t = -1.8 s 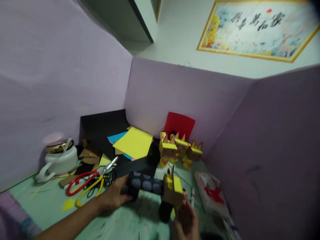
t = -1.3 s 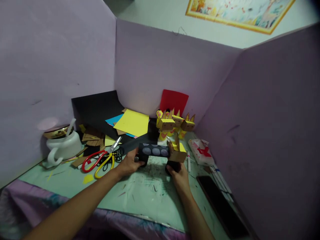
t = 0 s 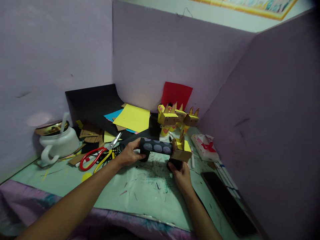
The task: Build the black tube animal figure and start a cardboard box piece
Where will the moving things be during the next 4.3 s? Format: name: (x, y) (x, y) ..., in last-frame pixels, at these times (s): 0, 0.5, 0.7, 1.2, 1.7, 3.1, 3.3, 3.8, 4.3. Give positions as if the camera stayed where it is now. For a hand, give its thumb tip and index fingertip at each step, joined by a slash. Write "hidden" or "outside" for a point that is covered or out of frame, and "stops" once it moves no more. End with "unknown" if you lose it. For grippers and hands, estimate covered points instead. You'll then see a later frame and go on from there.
left hand: (145, 156)/(150, 144) (145, 155)/(149, 151) (145, 155)/(149, 151) (146, 154)/(150, 143) (146, 153)/(148, 148) stops

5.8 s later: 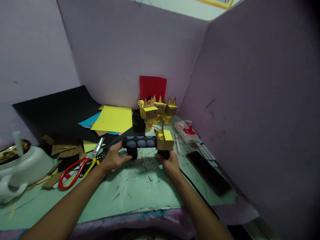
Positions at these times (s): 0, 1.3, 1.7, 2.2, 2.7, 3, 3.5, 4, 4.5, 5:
black tube animal figure with cardboard head: (147, 143) (149, 144) (150, 144) (149, 143) (149, 143) (149, 143) (150, 141) (161, 130) (156, 131) (157, 131)
left hand: (131, 155)/(132, 142) (119, 150)/(124, 146) (98, 142)/(99, 139) (99, 144)/(98, 148) (99, 151)/(99, 151) (111, 146)/(111, 139) (123, 156)/(125, 147) (122, 153)/(123, 147) stops
right hand: (158, 155)/(160, 147) (158, 155)/(162, 149) (160, 155)/(166, 147) (175, 171)/(182, 162) unknown

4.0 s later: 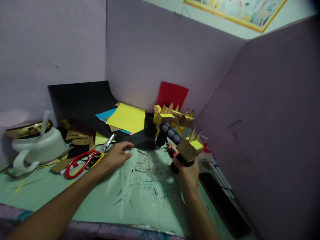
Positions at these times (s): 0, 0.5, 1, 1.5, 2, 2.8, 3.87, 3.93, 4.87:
black string: (109, 156) (109, 156) (109, 156) (109, 156) (109, 156) (110, 155) (141, 153) (143, 153) (116, 134)
scissors with red and yellow handles: (91, 159) (91, 159) (91, 159) (91, 159) (91, 159) (96, 159) (80, 156) (77, 151) (77, 151)
left hand: (132, 154)/(134, 148) (132, 155)/(134, 149) (132, 153)/(133, 147) (144, 155)/(148, 142) (143, 159)/(145, 166) (110, 145)/(109, 143) (101, 138)/(103, 129) (108, 136)/(110, 127) (113, 123)/(115, 122)
right hand: (175, 157)/(186, 151) (166, 157)/(179, 149) (168, 162)/(180, 154) (174, 159)/(157, 151) (157, 152)/(145, 147) (111, 162)/(111, 158) (157, 151)/(156, 152) (156, 149)/(155, 151) (141, 167)/(135, 166)

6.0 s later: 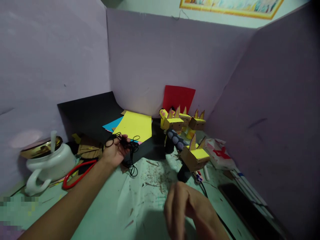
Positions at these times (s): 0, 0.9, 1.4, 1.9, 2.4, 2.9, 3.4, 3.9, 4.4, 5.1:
black string: (126, 149) (127, 144) (154, 174) (156, 192) (133, 192) (134, 190) (131, 194) (113, 157) (111, 149) (132, 165)
left hand: (123, 138)/(125, 137) (124, 136)/(129, 135) (121, 152)/(129, 146) (122, 142)/(122, 146) (119, 121)/(118, 127) (133, 134)/(131, 137) (128, 135)/(132, 131) (114, 126)/(114, 125) (118, 128)/(117, 126) (134, 138)/(130, 133)
right hand: (199, 232)/outside (148, 168)/(151, 152) (165, 163)/(161, 167) (165, 176)/(160, 182) (144, 197)/(143, 198) (151, 158)/(158, 143) (199, 170)/(191, 175) (260, 178)/(257, 182) (232, 221)/(231, 215) (129, 153)/(131, 156)

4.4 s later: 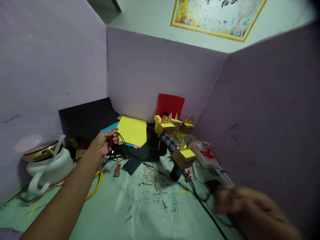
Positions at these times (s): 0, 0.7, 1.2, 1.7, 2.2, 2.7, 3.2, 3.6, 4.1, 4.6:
black string: (113, 151) (131, 165) (137, 171) (134, 154) (126, 155) (129, 169) (124, 165) (146, 184) (142, 179) (143, 179)
left hand: (117, 132)/(116, 130) (131, 141)/(128, 137) (141, 152)/(135, 156) (119, 131)/(117, 134) (107, 132)/(106, 133) (119, 137)/(112, 141) (150, 178)/(160, 174) (149, 186)/(159, 185) (145, 173)/(148, 167) (148, 177)/(150, 168)
right hand: (209, 200)/(208, 198) (127, 155)/(129, 157) (143, 154)/(141, 156) (157, 165)/(155, 166) (222, 187)/(219, 189) (211, 172)/(196, 166) (161, 157)/(151, 155) (164, 157)/(156, 154) (156, 164)/(156, 169) (148, 173)/(150, 165)

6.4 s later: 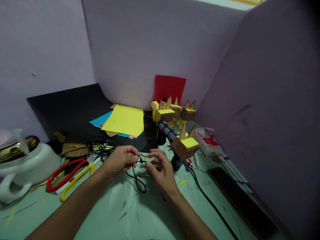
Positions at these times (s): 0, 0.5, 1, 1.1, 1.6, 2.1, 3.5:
black string: (138, 169) (138, 170) (140, 171) (140, 171) (140, 172) (140, 171) (115, 161)
left hand: (141, 157)/(138, 156) (143, 157)/(139, 154) (145, 163)/(143, 164) (144, 161)/(142, 163) (145, 163)/(141, 165) (145, 159)/(142, 161) (113, 135)/(113, 134)
right hand: (147, 163)/(148, 157) (147, 163)/(145, 163) (146, 163)/(145, 164) (146, 163)/(146, 164) (145, 162)/(145, 164) (152, 156)/(150, 154) (179, 179)/(174, 176)

